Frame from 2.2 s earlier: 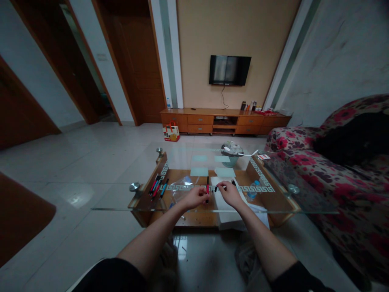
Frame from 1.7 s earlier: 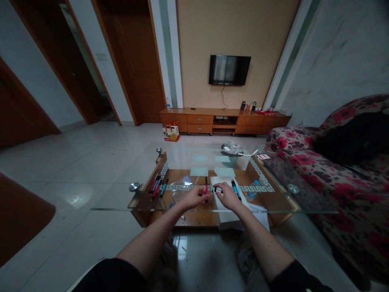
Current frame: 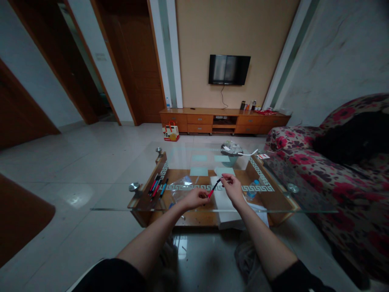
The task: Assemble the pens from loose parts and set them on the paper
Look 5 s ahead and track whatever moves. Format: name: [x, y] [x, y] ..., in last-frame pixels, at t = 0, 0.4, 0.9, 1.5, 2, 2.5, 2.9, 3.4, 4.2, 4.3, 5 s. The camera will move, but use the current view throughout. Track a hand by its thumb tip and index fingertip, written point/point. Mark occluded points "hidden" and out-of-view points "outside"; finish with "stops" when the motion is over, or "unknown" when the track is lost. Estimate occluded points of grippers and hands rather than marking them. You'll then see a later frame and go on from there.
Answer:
red pen with black grip: [211, 192] [211, 192] [212, 192] [211, 192] [211, 191] [211, 191] [212, 191] [222, 189] stops
left hand: [209, 201]/[209, 202] [210, 201]/[210, 202] [209, 201]/[210, 202] [209, 200]/[210, 201] [210, 199]/[210, 200] [211, 199]/[210, 201] [212, 198]/[210, 200] stops
right hand: [222, 178]/[223, 176] [222, 179]/[222, 177] [221, 179]/[222, 177] [220, 181]/[220, 178] [218, 183]/[218, 179] [217, 185]/[217, 180] [216, 185]/[216, 181] [222, 180]/[222, 176] [223, 178]/[220, 179] stops

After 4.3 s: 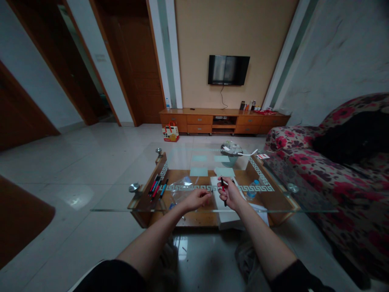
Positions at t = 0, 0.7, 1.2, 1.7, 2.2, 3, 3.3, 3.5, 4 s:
red pen with black grip: [224, 191] [224, 191] [222, 191] [224, 192] [224, 194] [211, 198] [206, 199] [203, 196] [201, 193]
left hand: [212, 195]/[209, 203] [211, 196]/[209, 203] [212, 197]/[209, 203] [211, 197]/[209, 203] [211, 197]/[209, 203] [212, 193]/[213, 195] [211, 192]/[211, 195] [208, 190]/[207, 192] [204, 190]/[204, 190]
right hand: [223, 178]/[220, 179] [224, 178]/[221, 180] [222, 179]/[220, 179] [224, 179]/[222, 180] [223, 180]/[222, 183] [212, 185]/[211, 185] [212, 185]/[211, 185] [215, 186]/[213, 185] [215, 195]/[210, 191]

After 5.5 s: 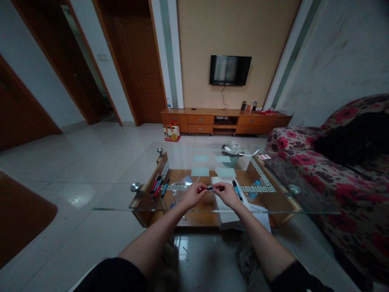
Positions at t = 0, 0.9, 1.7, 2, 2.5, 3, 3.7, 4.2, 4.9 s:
red pen with black grip: [204, 188] [204, 189] [206, 191] [206, 192] [205, 188] [207, 188] [242, 190] stops
left hand: [207, 191]/[208, 190] [208, 192]/[209, 191] [208, 193]/[208, 195] [208, 195]/[208, 196] [208, 188]/[208, 193] [207, 183]/[211, 185] [189, 187]/[190, 186] [187, 187]/[188, 188] [167, 186]/[166, 185]
right hand: [214, 189]/[213, 187] [216, 186]/[215, 193] [216, 186]/[216, 192] [215, 186]/[215, 194] [214, 186]/[212, 192] [209, 190]/[208, 192] [244, 191]/[244, 193] stops

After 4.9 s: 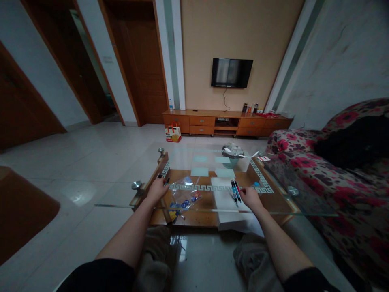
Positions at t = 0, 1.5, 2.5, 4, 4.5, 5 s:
blue pen with black grip: hidden [190, 185] [202, 190] stops
left hand: [167, 185]/[166, 184] [189, 188]/[193, 186] [202, 192]/[202, 191] stops
right hand: [242, 192]/[240, 194] [222, 183]/[221, 186] [210, 186]/[211, 196] [212, 185]/[213, 195] [210, 189]/[210, 193] [211, 188]/[212, 192]

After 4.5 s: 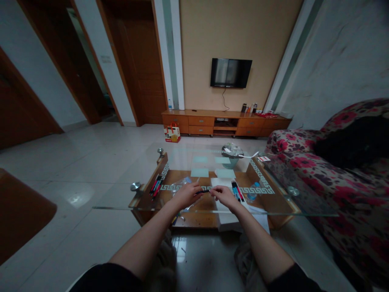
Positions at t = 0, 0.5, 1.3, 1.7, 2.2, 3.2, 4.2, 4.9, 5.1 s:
black pen tip: hidden [210, 191] [217, 188] [219, 192] [219, 193] hidden hidden [219, 193] [219, 193]
right hand: [211, 191]/[211, 194] [212, 189]/[212, 193] [220, 188]/[219, 189] [221, 192]/[220, 192] [221, 193]/[221, 193] [209, 190]/[209, 197] [207, 194]/[210, 200] [216, 186]/[216, 185] [223, 182]/[222, 181]

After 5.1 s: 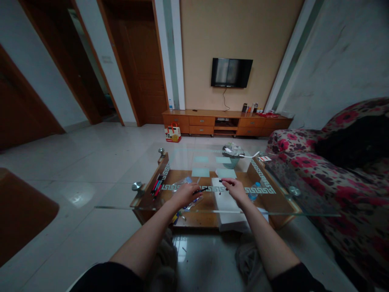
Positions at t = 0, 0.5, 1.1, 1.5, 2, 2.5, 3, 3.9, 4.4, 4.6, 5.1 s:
black pen tip: [220, 193] [220, 193] [220, 193] [218, 192] [218, 193] [211, 194] [208, 193] hidden hidden hidden hidden
right hand: [224, 182]/[222, 181] [221, 189]/[218, 188] [220, 191]/[217, 189] [219, 192]/[217, 189] [220, 193]/[217, 185] [211, 190]/[210, 194] [210, 189]/[211, 201] [208, 193]/[211, 200] [210, 189]/[211, 198] [209, 194]/[210, 194] [209, 193]/[211, 191]

